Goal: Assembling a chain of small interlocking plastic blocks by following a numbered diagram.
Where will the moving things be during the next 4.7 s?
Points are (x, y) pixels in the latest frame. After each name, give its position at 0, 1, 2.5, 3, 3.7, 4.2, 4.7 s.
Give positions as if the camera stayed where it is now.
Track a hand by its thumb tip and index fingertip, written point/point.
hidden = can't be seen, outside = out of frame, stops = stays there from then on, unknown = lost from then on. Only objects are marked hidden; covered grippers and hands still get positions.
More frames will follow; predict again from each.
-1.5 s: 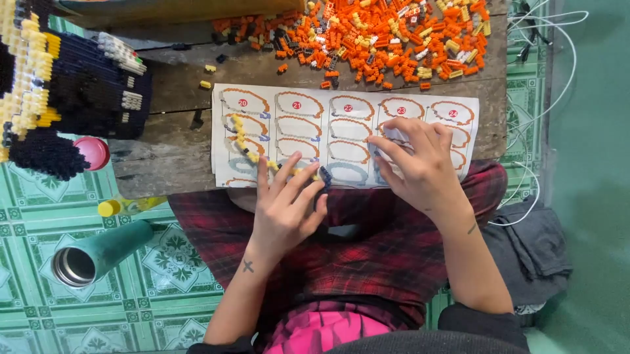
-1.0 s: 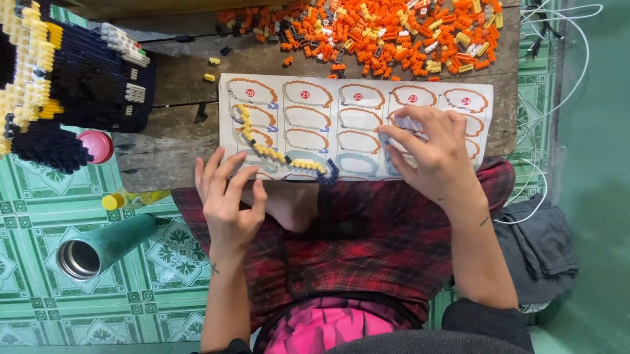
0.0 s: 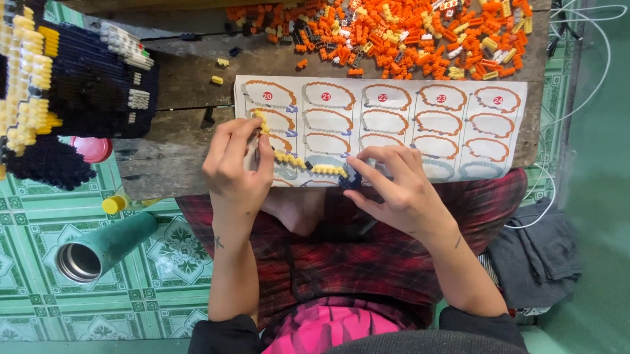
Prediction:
yellow and navy block chain: (297, 162) (306, 167) (315, 165) (350, 132) (404, 126) (393, 122) (387, 122)
small black block: (206, 122) (206, 122) (206, 122) (208, 122) (273, 137) (319, 148) (323, 148)
left hand: (260, 135)/(260, 122) (237, 131)/(250, 128) (244, 145)/(247, 141) (209, 123)/(203, 109) (310, 149)/(311, 146) (316, 147)/(317, 139) (317, 146)/(318, 142)
right hand: (349, 188)/(346, 160) (365, 189)/(359, 172) (300, 169)/(289, 150) (293, 154)/(278, 143) (347, 150)/(336, 146) (339, 149)/(330, 153) (332, 147)/(328, 152)

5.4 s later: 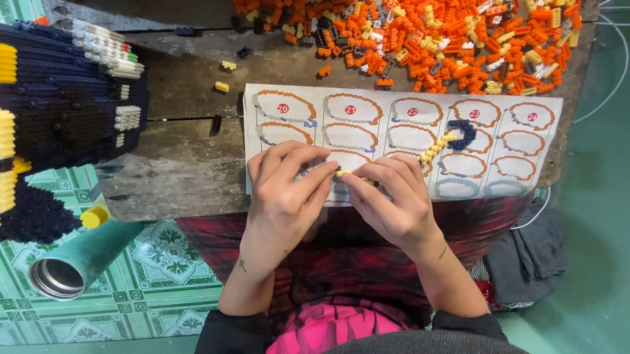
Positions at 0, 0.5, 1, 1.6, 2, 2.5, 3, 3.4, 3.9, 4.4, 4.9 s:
yellow and navy block chain: (423, 160) (423, 160) (423, 160) (425, 168) (426, 172) (408, 178) (417, 172) (422, 177) (417, 184) (418, 183) (425, 181)
small black block: (338, 168) (338, 169) (337, 171) (337, 175) (338, 177) (340, 176) (338, 175) (331, 179) (324, 182) (326, 178) (332, 175)
left hand: (333, 172)/(336, 166) (333, 172)/(336, 166) (333, 172)/(335, 169) (334, 178)/(333, 176) (337, 180)/(338, 178) (336, 180)/(337, 177) (335, 179)/(337, 176) (287, 162)/(313, 146) (275, 166)/(273, 139) (207, 190)/(200, 189) (226, 98)/(221, 80)
right hand: (355, 170)/(347, 178) (354, 169)/(347, 178) (351, 174)/(346, 181) (352, 179)/(346, 182) (365, 194)/(357, 192) (377, 194)/(373, 186) (379, 206)/(373, 192) (376, 205)/(371, 197) (366, 207)/(363, 207) (367, 204)/(362, 203) (375, 198)/(369, 199)

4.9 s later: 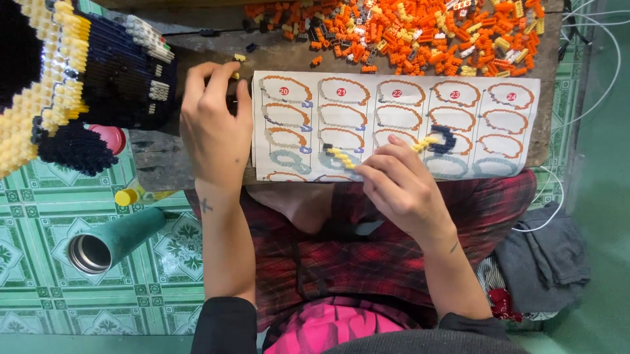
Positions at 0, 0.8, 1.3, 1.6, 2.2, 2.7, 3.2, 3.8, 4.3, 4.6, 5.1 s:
yellow and navy block chain: (409, 150) (413, 144) (402, 142) (397, 142) stops
small black block: (327, 148) (341, 142) hidden hidden hidden hidden hidden hidden hidden hidden hidden
small yellow block: (235, 76) (288, 120) (319, 147) stops
small yellow block: (239, 57) (239, 57) (239, 57) (239, 57) (239, 57) (239, 57) (239, 57) (242, 58) (285, 116) (310, 151) (311, 149)
left hand: (239, 83)/(235, 67) (318, 150)/(319, 149) (318, 151)/(316, 142) (319, 150)/(319, 145) (321, 152)/(320, 146) (322, 152)/(321, 146) (319, 152)/(319, 146) (240, 79)/(248, 57) (247, 78)/(247, 70) (307, 151)/(306, 150) (304, 148)/(309, 142)
right hand: (366, 169)/(360, 169) (346, 152)/(339, 145) (339, 148)/(334, 149) (334, 146)/(328, 152) (336, 149)/(328, 154) (334, 146)/(327, 153) (334, 150)/(326, 153) (330, 152)/(330, 154) (328, 153)/(331, 156) (327, 155)/(326, 150) (326, 153)/(324, 150)

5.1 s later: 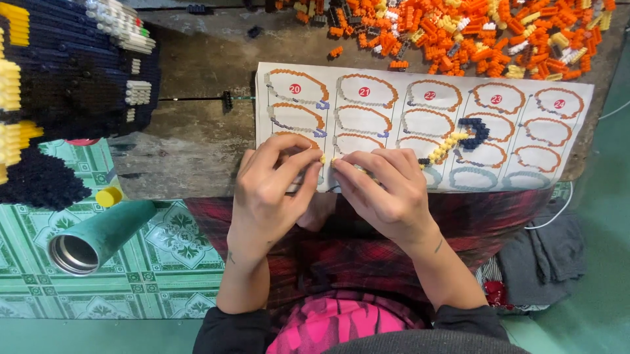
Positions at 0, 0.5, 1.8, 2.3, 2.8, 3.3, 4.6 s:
right hand: (339, 165)/(338, 163) (340, 163)/(339, 165) (340, 164)/(336, 162) (348, 169)/(343, 167) (354, 172)/(353, 173) (352, 170)/(350, 171) (354, 167)/(350, 170)

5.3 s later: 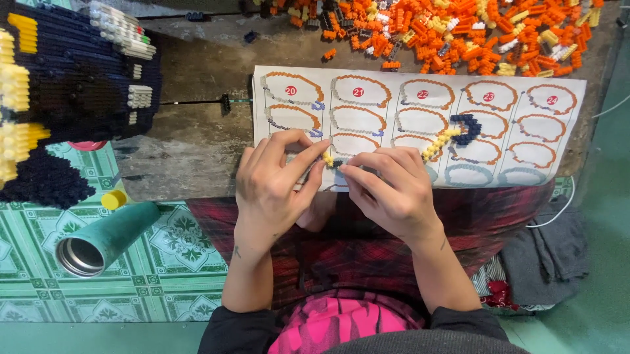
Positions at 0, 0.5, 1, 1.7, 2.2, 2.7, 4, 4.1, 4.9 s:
small black block: (338, 163) (341, 165) (341, 168) (340, 168) (339, 169) (340, 171) hidden hidden (348, 175)
small yellow block: (330, 161) (332, 163) (333, 165) (333, 166) (332, 166) (333, 169) hidden hidden (340, 174)
small yellow block: (326, 155) (328, 157) (330, 161) (331, 162) (328, 163) (331, 164) (323, 164) (326, 165) (335, 172)
small yellow block: hidden hidden hidden (369, 11) hidden hidden (308, 126) stops
left hand: (317, 155)/(327, 141) (320, 163)/(326, 149) (338, 37)/(343, 25) (386, 10)/(389, 14) (374, 2)/outside (366, 5)/(353, 12) (275, 36)/(278, 19) (277, 15)/(283, 2) (310, 144)/(319, 138)
right hand: (350, 165)/(346, 169) (354, 169)/(345, 171) (351, 171)/(351, 173) (354, 172)/(351, 177) (351, 173)/(351, 177) (353, 172)/(352, 177) (355, 170)/(327, 170) (356, 170)/(328, 171) (361, 180)/(354, 182)

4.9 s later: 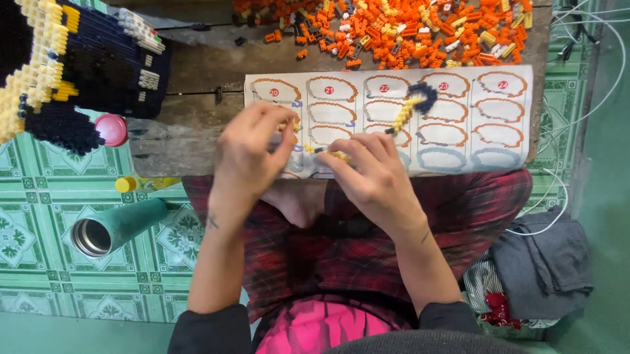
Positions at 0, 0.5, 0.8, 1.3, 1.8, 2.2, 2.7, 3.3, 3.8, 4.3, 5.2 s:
yellow and navy block chain: (389, 132) (405, 126) (405, 123) (406, 118) (403, 118) (389, 127) stops
numbered instruction sheet: (388, 122) (380, 118) (380, 112) stops
small black block: (318, 150) (336, 138) (336, 138) (337, 135) hidden hidden hidden hidden hidden hidden hidden
small yellow block: (311, 149) (329, 138) (329, 137) (329, 133) (329, 132) hidden hidden hidden hidden hidden hidden
small yellow block: (307, 148) (325, 135) (325, 134) (325, 130) (325, 129) (311, 133) hidden hidden hidden hidden hidden
left hand: (289, 126)/(295, 120) (275, 103)/(280, 100) (298, 135)/(301, 128) (299, 144)/(307, 141) (301, 141)/(307, 138) (308, 140)/(308, 128) stops
right hand: (330, 157)/(322, 156) (350, 148)/(338, 141) (342, 146)/(339, 118) (350, 145)/(345, 121) (343, 140)/(333, 132) (326, 142)/(317, 135) (326, 140)/(317, 137) stops

